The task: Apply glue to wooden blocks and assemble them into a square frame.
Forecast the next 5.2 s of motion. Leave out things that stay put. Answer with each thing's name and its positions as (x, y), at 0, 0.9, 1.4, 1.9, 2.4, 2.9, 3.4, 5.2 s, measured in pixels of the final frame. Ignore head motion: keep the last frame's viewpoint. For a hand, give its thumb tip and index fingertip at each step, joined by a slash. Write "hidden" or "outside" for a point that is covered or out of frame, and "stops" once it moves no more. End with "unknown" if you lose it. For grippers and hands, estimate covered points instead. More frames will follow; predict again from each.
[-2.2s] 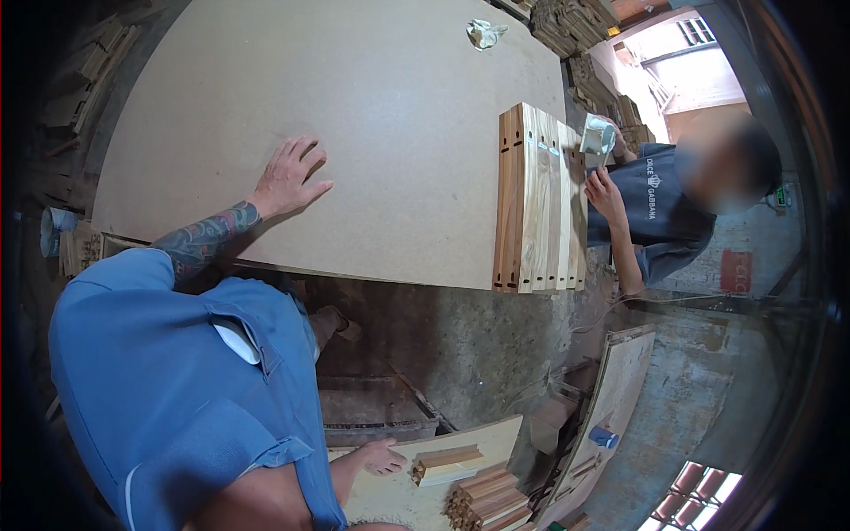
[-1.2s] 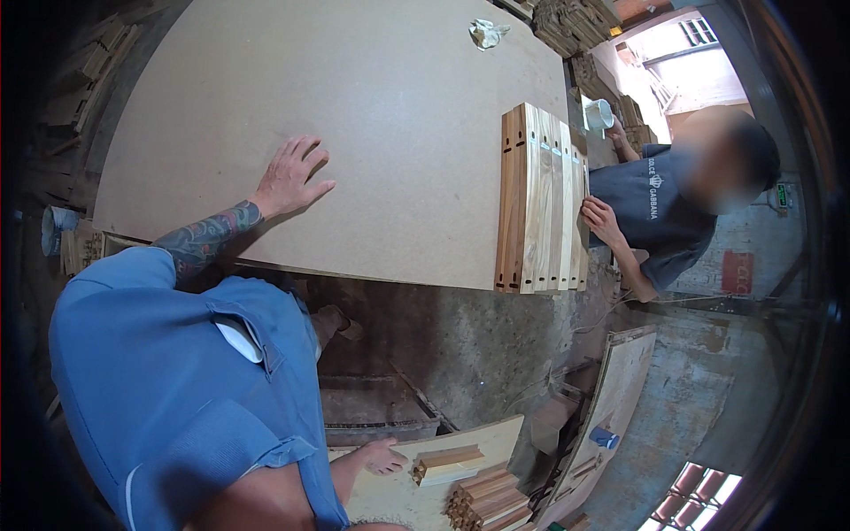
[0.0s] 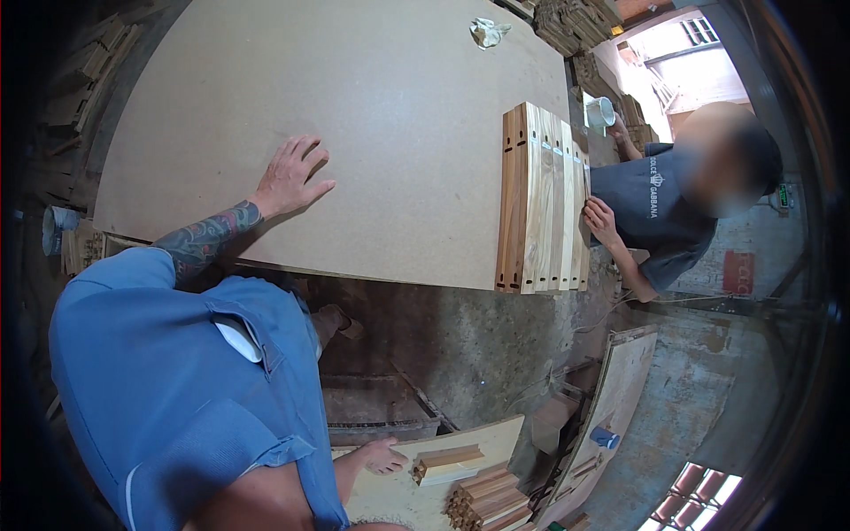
left hand: (328, 183)/(322, 157) (329, 183)/(322, 157) (328, 183)/(322, 158) (328, 183)/(322, 158) (328, 181)/(322, 156) (328, 178)/(322, 155) (323, 176)/(317, 153) (405, 98)/(387, 70)

